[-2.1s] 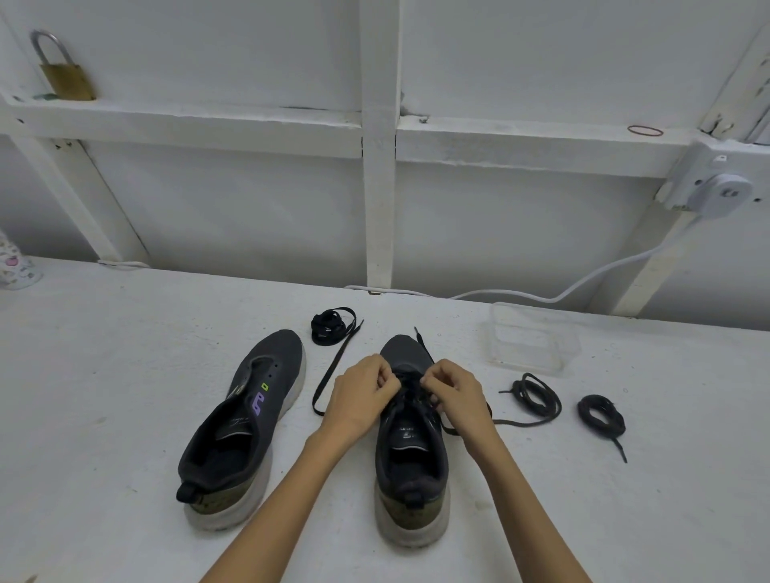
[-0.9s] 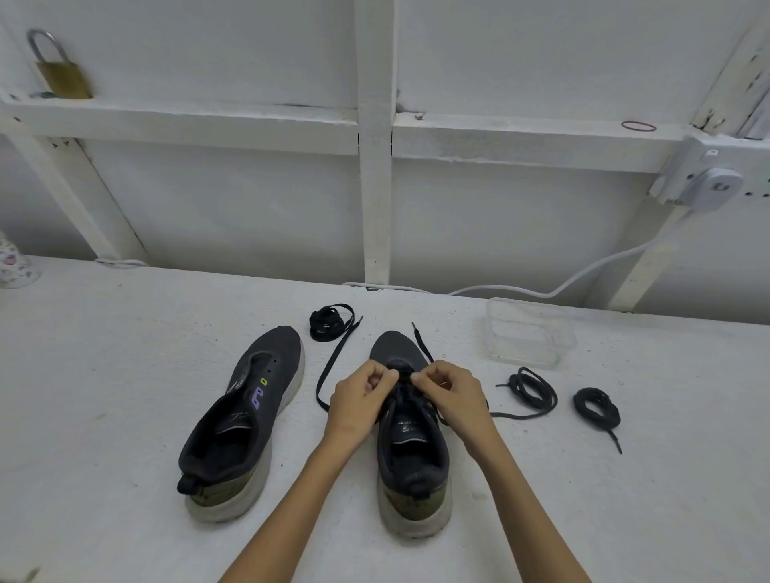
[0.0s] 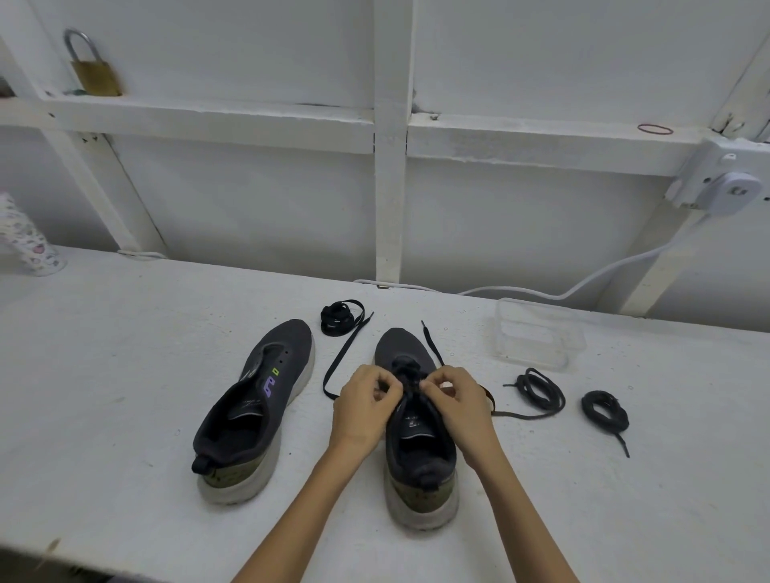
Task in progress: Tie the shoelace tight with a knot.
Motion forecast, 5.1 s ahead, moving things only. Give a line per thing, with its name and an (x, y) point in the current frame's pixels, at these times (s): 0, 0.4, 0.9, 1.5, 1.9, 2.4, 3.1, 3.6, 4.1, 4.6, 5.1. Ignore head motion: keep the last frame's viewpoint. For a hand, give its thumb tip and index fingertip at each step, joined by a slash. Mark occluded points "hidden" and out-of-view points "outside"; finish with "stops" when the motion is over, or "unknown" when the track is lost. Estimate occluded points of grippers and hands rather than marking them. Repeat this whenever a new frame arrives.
left hand: (396, 380)/(396, 385) (405, 371)/(400, 385) (387, 386)/(386, 389) (396, 396)/(394, 394) (384, 393)/(391, 386) (374, 397)/(369, 424) (378, 393)/(386, 410) (398, 385)/(398, 400) (398, 373)/(397, 399) (385, 382)/(392, 397) (376, 393)/(380, 378)
right hand: (422, 382)/(423, 386) (418, 376)/(425, 385) (433, 375)/(435, 391) (426, 397)/(429, 395) (423, 398)/(424, 404) (420, 394)/(428, 411) (431, 394)/(429, 401) (416, 384)/(417, 400) (417, 382)/(415, 396) (441, 390)/(432, 397) (423, 395)/(441, 398)

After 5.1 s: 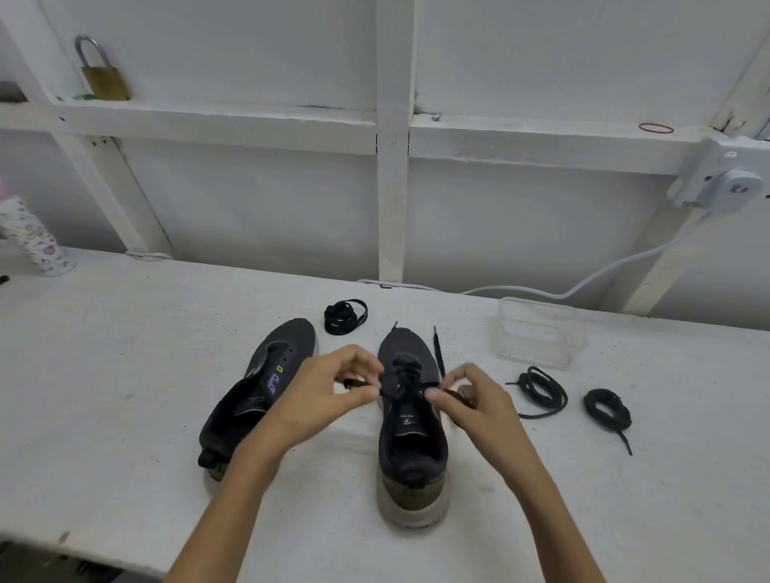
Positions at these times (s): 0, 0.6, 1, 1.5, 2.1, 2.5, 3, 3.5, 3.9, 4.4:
threaded flat black shoelace: (409, 386) (412, 358) (416, 329) (423, 325) (427, 278) (423, 276) (426, 276) (425, 275) (419, 280) (432, 288)
left hand: (379, 390)/(383, 375) (444, 401)/(380, 346) (446, 410)/(399, 361) (429, 365)/(423, 349) (421, 218)/(436, 238) (431, 214)/(444, 243) (429, 216)/(433, 234) (412, 237)/(419, 235) (408, 242)/(417, 248) (355, 250)/(338, 269)
right hand: (425, 392)/(443, 395) (400, 339)/(419, 347) (410, 297)/(421, 301) (416, 293)/(431, 298) (433, 228)/(423, 209) (426, 197)/(439, 172) (429, 230)/(433, 221) (431, 241)/(432, 231) (424, 239)/(432, 252) (437, 271)/(449, 281)

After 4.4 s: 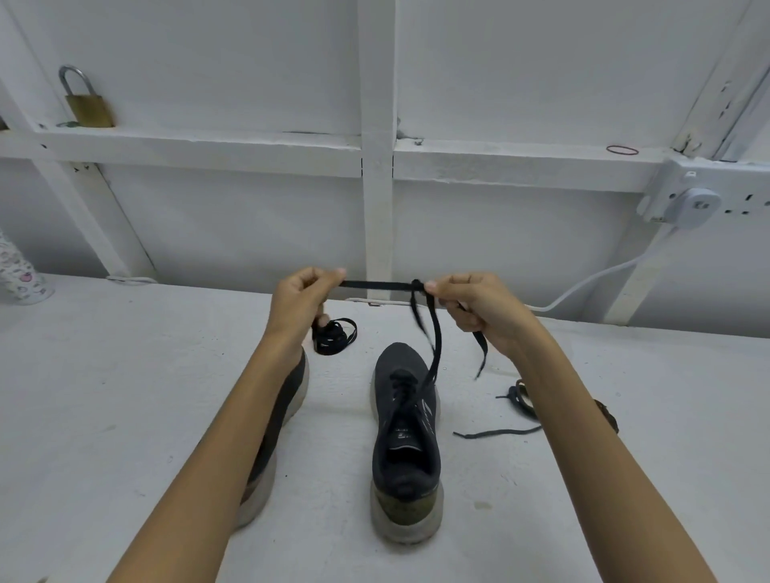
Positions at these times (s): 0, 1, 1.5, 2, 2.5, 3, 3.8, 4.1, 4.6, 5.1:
threaded flat black shoelace: (421, 307) (407, 398) (405, 407) (405, 408) (407, 411) (403, 412) (413, 406) (409, 385) (408, 378) (419, 385)
left hand: (344, 271)/(328, 291) (391, 392)/(395, 388) (334, 401)/(345, 406) (389, 408)/(391, 413) (386, 414)/(385, 416) (359, 406)/(357, 412) (399, 375)/(414, 385) (395, 359)/(412, 351) (403, 361)/(411, 336) (409, 373)/(418, 354)
right hand: (425, 289)/(437, 299) (420, 408)/(422, 409) (479, 419)/(478, 424) (418, 407)/(420, 413) (425, 403)/(429, 414) (441, 412)/(447, 424) (443, 382)/(441, 391) (429, 364)/(419, 369) (415, 378)/(406, 354) (415, 391)/(427, 359)

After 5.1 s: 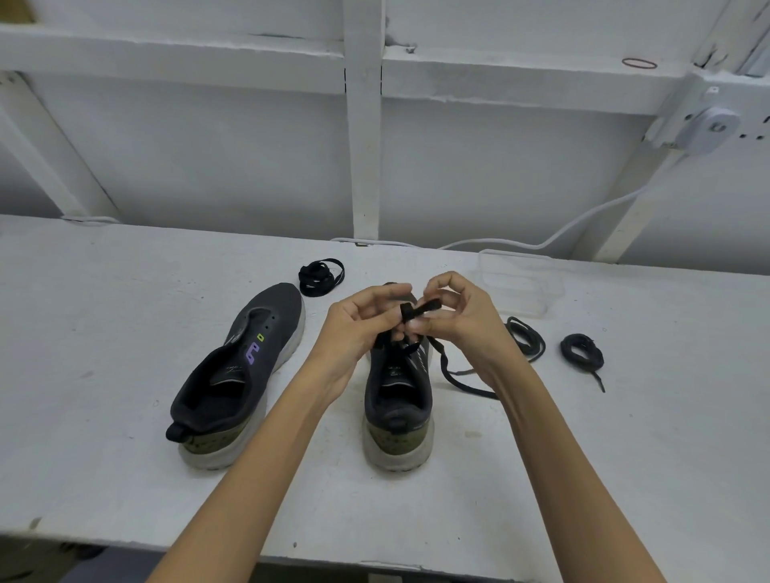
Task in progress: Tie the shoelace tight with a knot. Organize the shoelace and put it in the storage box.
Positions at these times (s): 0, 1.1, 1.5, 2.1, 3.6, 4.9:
dark gray sneaker: (398, 377) (398, 377) (398, 377) (398, 377) (398, 374) (370, 311)
dark gray sneaker with purple markings: (236, 375) (236, 375) (236, 375) (236, 375) (236, 375) (246, 358)
threaded flat black shoelace: (414, 322) (411, 342) (402, 335) (399, 352) (393, 335) (393, 335)
left hand: (403, 311)/(412, 290) (406, 339)/(409, 310) (376, 330)/(380, 321) (330, 350)/(333, 339) (388, 341)/(373, 321) (245, 295)/(242, 257)
right hand: (409, 329)/(421, 296) (414, 337)/(401, 341) (418, 332)/(414, 334) (465, 350)/(463, 355) (402, 350)/(412, 325) (384, 313)/(413, 272)

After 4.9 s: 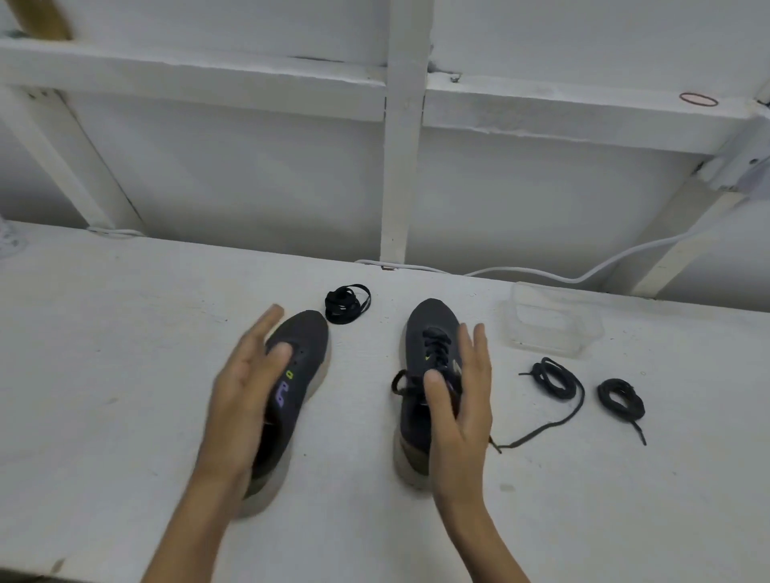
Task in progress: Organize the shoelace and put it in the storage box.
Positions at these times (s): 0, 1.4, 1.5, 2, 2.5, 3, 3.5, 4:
dark gray sneaker: (430, 391) (262, 333) stops
flat black shoelace: (346, 304) (345, 306) (345, 309) (306, 288) (302, 282) (301, 305) (259, 281) (251, 255)
left hand: (284, 345)/(282, 304) (344, 296)/(338, 284) (338, 302)/(342, 294) (272, 285)/(291, 278) (188, 274)/(196, 273) (139, 295)/(142, 288) (191, 222)/(208, 224) (190, 192)/(205, 198)
right hand: (428, 371)/(459, 325) (363, 301)/(369, 294) (362, 307)/(361, 305) (384, 262)/(381, 262) (480, 263)/(478, 260) (547, 291)/(549, 289) (326, 225)/(320, 218) (289, 201)/(294, 211)

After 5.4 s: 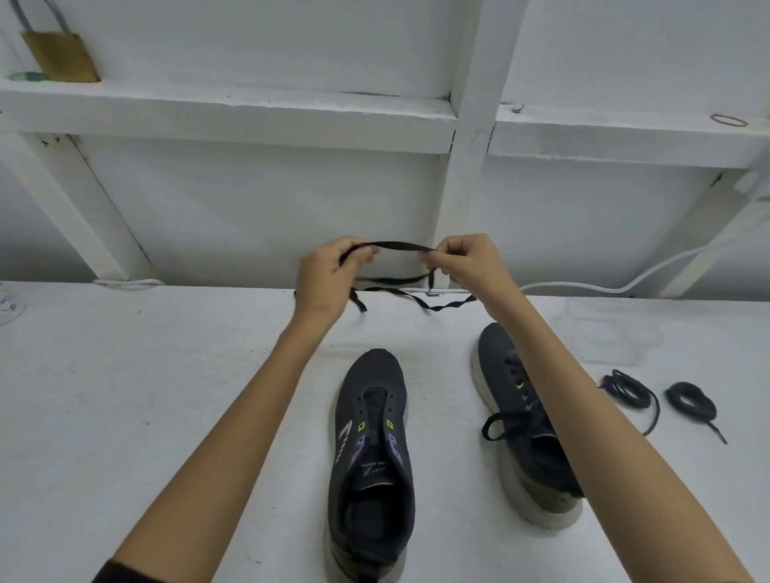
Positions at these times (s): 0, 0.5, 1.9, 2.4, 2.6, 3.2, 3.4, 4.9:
flat black shoelace: (391, 279) (396, 288) (393, 302) (390, 308) (390, 310) (387, 314) (386, 313) (388, 306)
left hand: (367, 246)/(378, 247) (310, 276)/(313, 235) (312, 383)/(328, 372) (341, 402)/(349, 392) (346, 394)/(353, 392) (378, 399)/(376, 393) (379, 399)/(378, 394) (381, 411)/(383, 402)
right hand: (420, 253)/(439, 274) (407, 267)/(407, 288) (429, 396)/(416, 365) (413, 404)/(411, 408) (405, 395)/(402, 400) (408, 391)/(410, 388) (408, 390)/(411, 385) (377, 411)/(391, 396)

